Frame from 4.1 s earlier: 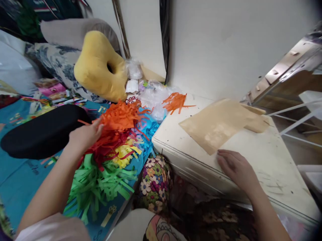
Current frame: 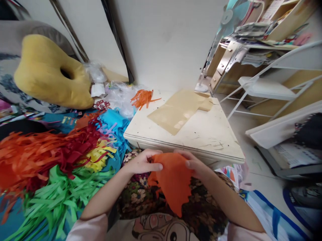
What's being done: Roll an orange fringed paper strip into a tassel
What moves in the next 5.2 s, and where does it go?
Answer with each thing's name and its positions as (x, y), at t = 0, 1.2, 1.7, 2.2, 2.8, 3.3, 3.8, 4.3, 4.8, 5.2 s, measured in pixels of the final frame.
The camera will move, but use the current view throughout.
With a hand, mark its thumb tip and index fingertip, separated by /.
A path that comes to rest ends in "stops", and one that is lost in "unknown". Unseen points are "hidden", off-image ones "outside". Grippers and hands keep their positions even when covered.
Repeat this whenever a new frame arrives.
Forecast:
orange fringed paper strip: (172, 177) (188, 135) (190, 130) (190, 136) (190, 134) (191, 133) (192, 135) (191, 138) stops
left hand: (165, 168)/(165, 167) (153, 126)/(152, 128) (191, 156)/(196, 139) (186, 147)/(191, 147) (184, 142)/(191, 141) (189, 151)/(192, 141) (191, 133)/(183, 137) (189, 130)/(180, 136) (186, 131)/(177, 135) (188, 130)/(178, 133)
right hand: (184, 166)/(177, 164) (221, 151)/(209, 144) (205, 141)/(198, 130) (258, 138)/(255, 139) (199, 148)/(191, 144) (197, 145)/(191, 144) (198, 137)/(199, 141) (199, 138)/(202, 143) (206, 140)/(213, 146) (203, 139)/(212, 142)

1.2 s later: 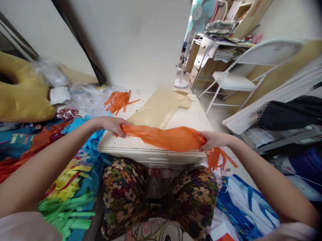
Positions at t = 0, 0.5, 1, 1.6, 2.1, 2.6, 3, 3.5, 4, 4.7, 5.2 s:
orange fringed paper strip: (169, 138) (171, 131) (171, 138) (171, 135) (172, 135) (173, 136) (173, 139) (173, 139) (173, 138) stops
left hand: (130, 134)/(130, 134) (174, 159)/(177, 140) (168, 151)/(173, 149) (165, 146)/(172, 143) (171, 155)/(173, 144) (172, 135)/(164, 140) (170, 132)/(162, 139) (168, 133)/(159, 138) (169, 131)/(159, 136) (171, 134)/(168, 138) (170, 139)/(171, 138)
right hand: (201, 150)/(190, 143) (186, 141)/(180, 129) (231, 131)/(229, 131) (180, 149)/(173, 145) (179, 148)/(173, 146) (179, 137)/(181, 142) (180, 138)/(184, 143) (187, 139)/(194, 144) (185, 139)/(193, 140) (177, 135)/(176, 137) (171, 157)/(175, 137)

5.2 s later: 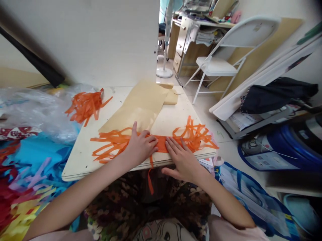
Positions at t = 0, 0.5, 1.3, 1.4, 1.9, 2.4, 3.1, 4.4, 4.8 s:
orange fringed paper strip: (160, 143) (157, 143) (158, 150) (158, 149) (159, 150) (163, 150) (158, 148) (159, 156) (162, 155)
right hand: (162, 168)/(164, 142) (164, 171)/(164, 143) (167, 163)/(162, 153) (166, 163)/(160, 156) (167, 150)/(169, 154) (175, 147)/(182, 150) (157, 165)/(159, 147) (167, 158)/(167, 160) (175, 151)/(180, 153)

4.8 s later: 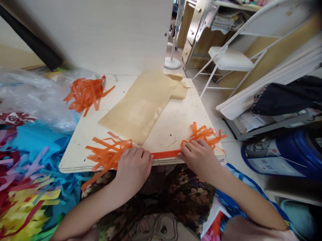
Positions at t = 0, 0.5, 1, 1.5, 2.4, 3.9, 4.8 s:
orange fringed paper strip: (165, 155) (165, 153) (162, 153) (163, 157) (167, 156) (168, 157) outside
left hand: (151, 154)/(146, 158) (149, 152)/(148, 154) (156, 161)/(159, 156) (157, 163)/(160, 160) (154, 153)/(147, 158) (153, 167)/(158, 157) (154, 240)/(168, 229)
right hand: (179, 152)/(185, 153) (181, 148)/(186, 150) (175, 163)/(169, 151) (169, 163)/(166, 158) (183, 155)/(185, 158) (182, 165)/(178, 154) (177, 229)/(177, 227)

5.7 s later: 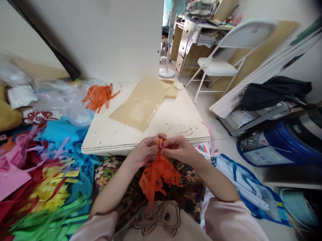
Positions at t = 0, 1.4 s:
right hand: (159, 151)/(160, 152) (162, 150)/(167, 153)

